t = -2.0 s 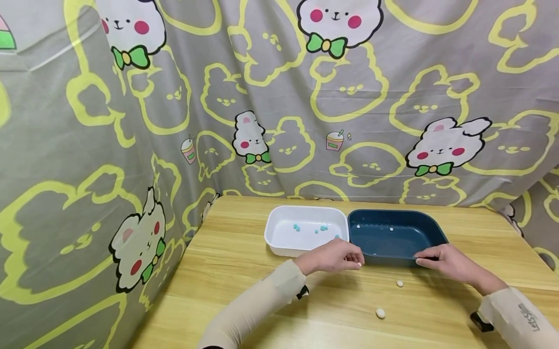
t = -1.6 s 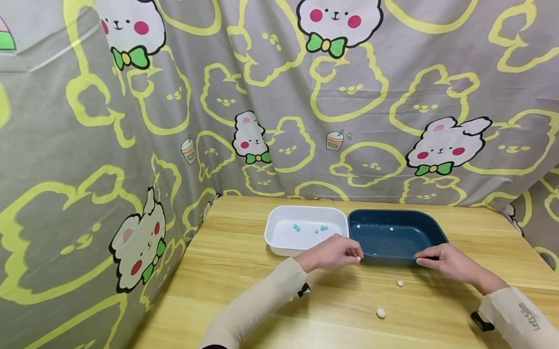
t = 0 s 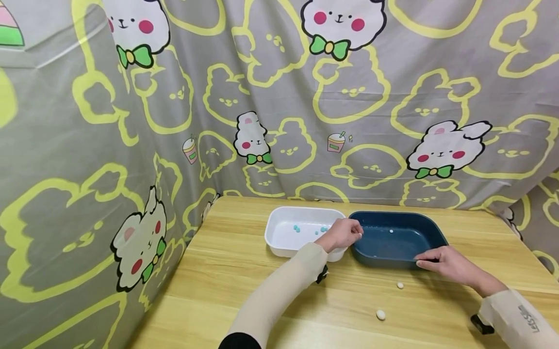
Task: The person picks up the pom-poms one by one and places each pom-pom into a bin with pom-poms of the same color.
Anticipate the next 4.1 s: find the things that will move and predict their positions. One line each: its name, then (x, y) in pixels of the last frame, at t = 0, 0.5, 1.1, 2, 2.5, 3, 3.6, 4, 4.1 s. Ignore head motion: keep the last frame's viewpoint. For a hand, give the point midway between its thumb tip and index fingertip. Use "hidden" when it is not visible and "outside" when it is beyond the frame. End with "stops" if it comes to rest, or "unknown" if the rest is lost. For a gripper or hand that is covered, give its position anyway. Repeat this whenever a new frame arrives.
left hand: (364, 237) (364, 236) (362, 231) (365, 231) (384, 259) (385, 297) (383, 316) stops

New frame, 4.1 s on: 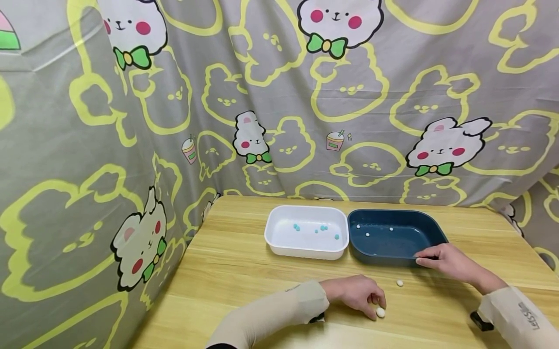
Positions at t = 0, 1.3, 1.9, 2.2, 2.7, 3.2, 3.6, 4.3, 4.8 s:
large white pom-pom: (381, 313) (378, 308) (376, 298) (375, 289) (374, 279) (371, 266) (371, 257) (371, 245) (371, 238)
left hand: (382, 318) (380, 315) (378, 306) (377, 296) (377, 285) (375, 272) (376, 264) (375, 252) (375, 244)

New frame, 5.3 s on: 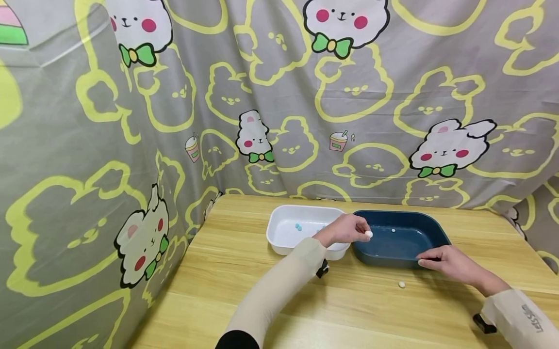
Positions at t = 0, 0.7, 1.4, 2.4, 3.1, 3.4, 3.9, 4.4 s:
large white pom-pom: (369, 234) (364, 230) (362, 226) (361, 223) hidden hidden hidden hidden
left hand: (372, 239) (367, 235) (365, 231) (364, 228) (372, 232) (386, 250) (396, 275) (401, 286)

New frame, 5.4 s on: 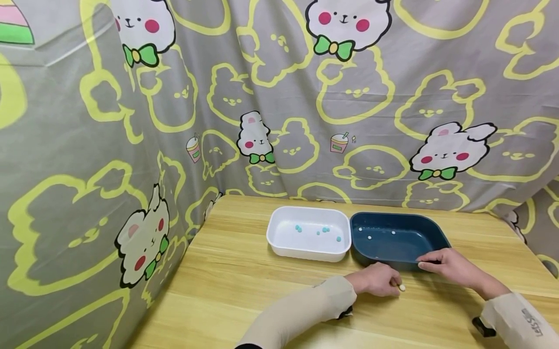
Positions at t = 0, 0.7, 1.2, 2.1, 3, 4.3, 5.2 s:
medium white pom-pom: (402, 288) (403, 290) (403, 292) (405, 296) (395, 275) (378, 241) (372, 228)
left hand: (403, 293) (408, 296) (406, 297) (405, 301) (397, 281) (380, 246) (373, 232)

